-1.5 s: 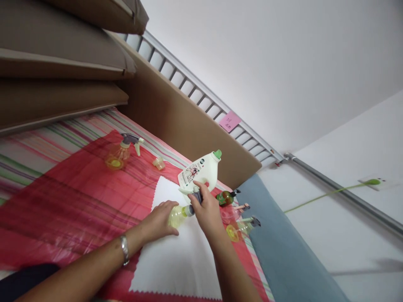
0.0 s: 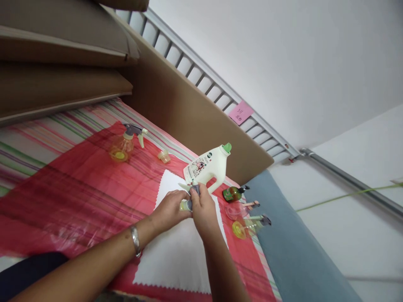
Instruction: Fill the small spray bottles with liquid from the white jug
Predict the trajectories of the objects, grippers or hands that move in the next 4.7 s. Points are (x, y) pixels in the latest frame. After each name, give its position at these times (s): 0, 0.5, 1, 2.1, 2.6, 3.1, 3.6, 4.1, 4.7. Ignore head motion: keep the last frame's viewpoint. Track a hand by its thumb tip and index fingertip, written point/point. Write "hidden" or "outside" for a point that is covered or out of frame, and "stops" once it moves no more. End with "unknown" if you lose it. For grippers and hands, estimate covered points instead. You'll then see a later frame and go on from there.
yellow spray bottle: (186, 205) (184, 205) (178, 209) (183, 206) (181, 206) (180, 207) (181, 209) (244, 242) (256, 248)
left hand: (194, 213)/(192, 202) (194, 214)/(193, 200) (192, 213)/(193, 206) (193, 218)/(193, 202) (192, 214)/(194, 203) (192, 214)/(193, 204) (190, 214)/(191, 203) (184, 208)/(184, 193) (183, 209)/(183, 194)
right hand: (193, 188)/(190, 187) (191, 189)/(188, 187) (190, 189)/(188, 188) (192, 189)/(189, 189) (190, 189)/(187, 189) (189, 189)/(187, 188) (189, 196)/(190, 196) (265, 238)/(264, 238) (273, 242)/(272, 237)

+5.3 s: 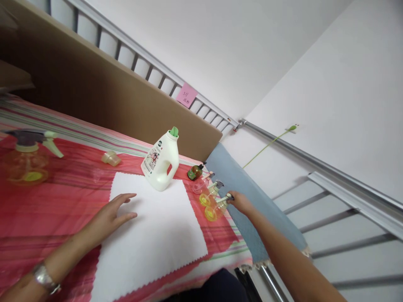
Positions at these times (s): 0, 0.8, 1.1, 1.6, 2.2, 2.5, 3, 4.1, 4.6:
yellow spray bottle: (215, 211) (208, 216) stops
yellow spray bottle: (27, 166) (27, 166) (27, 166) (43, 169) (129, 228) (124, 234) (124, 235) (119, 239) (116, 240)
grey trigger spray head with tube: (33, 138) (33, 138) (33, 138) (47, 139) (153, 203) (143, 206) (140, 207) stops
left hand: (136, 211)/(136, 196) (133, 213)/(134, 194) (133, 211)/(134, 192) (133, 211)/(136, 191) (127, 205)/(134, 202) (136, 219)/(144, 206) (141, 220)/(143, 209) (138, 221)/(140, 204) (138, 223)/(142, 212)
right hand: (225, 199)/(225, 196) (184, 170)/(183, 167) (72, 142)/(77, 137) (51, 142)/(61, 145) (156, 203)/(156, 206) (146, 208)/(146, 210) (143, 210)/(143, 213) stops

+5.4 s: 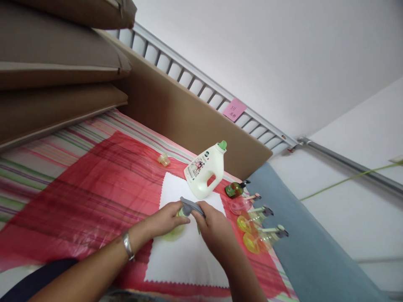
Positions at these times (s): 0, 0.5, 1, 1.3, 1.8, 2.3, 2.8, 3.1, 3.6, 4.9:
grey trigger spray head with tube: (191, 207) (185, 191) (162, 167) (142, 160) (168, 184) (162, 175) (168, 182) (171, 189) (174, 196) (177, 202)
white jug with green spout: (205, 171) (205, 171) (205, 171) (205, 171) (205, 171) (205, 170) (238, 203) (268, 259) (258, 257) (265, 252)
left hand: (191, 220)/(194, 209) (188, 201)/(191, 193) (166, 175)/(173, 172) (151, 167)/(152, 172) (176, 189)/(183, 193) (170, 183)/(174, 185) (176, 190)/(184, 193) (180, 196)/(188, 196) (183, 198)/(191, 198) (187, 203)/(194, 206)
right hand: (195, 209)/(193, 211) (202, 218)/(204, 209) (172, 231)/(180, 208) (172, 234)/(183, 209) (193, 222)/(202, 202) (213, 175)/(213, 174) (252, 194)/(254, 203) (273, 234)/(274, 240) (258, 245)/(257, 238) (263, 243)/(265, 232)

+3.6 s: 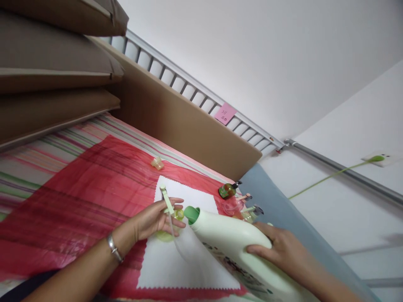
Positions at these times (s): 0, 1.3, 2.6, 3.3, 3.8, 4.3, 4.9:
grey trigger spray head with tube: (166, 199) (170, 204) stops
white jug with green spout: (246, 253) (250, 248) stops
left hand: (176, 200)/(184, 201) (179, 206)/(186, 208) (181, 208)/(188, 210) stops
right hand: (247, 243)/(246, 237) (250, 241)/(253, 230) (252, 240)/(257, 231) stops

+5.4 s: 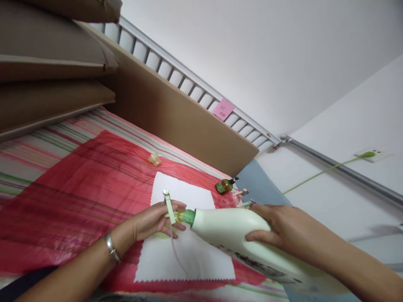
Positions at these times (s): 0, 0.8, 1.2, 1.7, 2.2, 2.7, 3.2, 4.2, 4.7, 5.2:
grey trigger spray head with tube: (168, 202) (168, 202) (168, 203) (168, 203) (167, 200) (163, 197) (164, 200) (169, 195) (239, 186) (211, 191)
white jug with green spout: (249, 241) (249, 240) (249, 241) (249, 240) (244, 248) (235, 224) (197, 169) (194, 166) stops
left hand: (178, 206)/(186, 207) (178, 207)/(186, 208) (178, 207)/(186, 208) (178, 206)/(185, 208) (176, 202)/(184, 204) (174, 200)/(181, 201) (173, 199)/(180, 200) (179, 201)/(182, 203) (177, 199)/(181, 201) (177, 197)/(182, 200)
right hand: (247, 233)/(257, 225) (246, 231)/(254, 224) (246, 231)/(255, 224) (246, 231)/(255, 223) (243, 233)/(247, 227) (249, 210)/(249, 215) (205, 169)/(205, 173) (167, 191)/(166, 185) (252, 188)/(252, 182) (220, 196)/(220, 189)

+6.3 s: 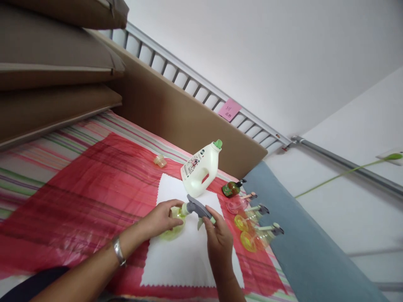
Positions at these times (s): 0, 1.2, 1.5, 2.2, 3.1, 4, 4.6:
right hand: (206, 217)/(205, 207) (201, 214)/(198, 206) (200, 217)/(198, 208) stops

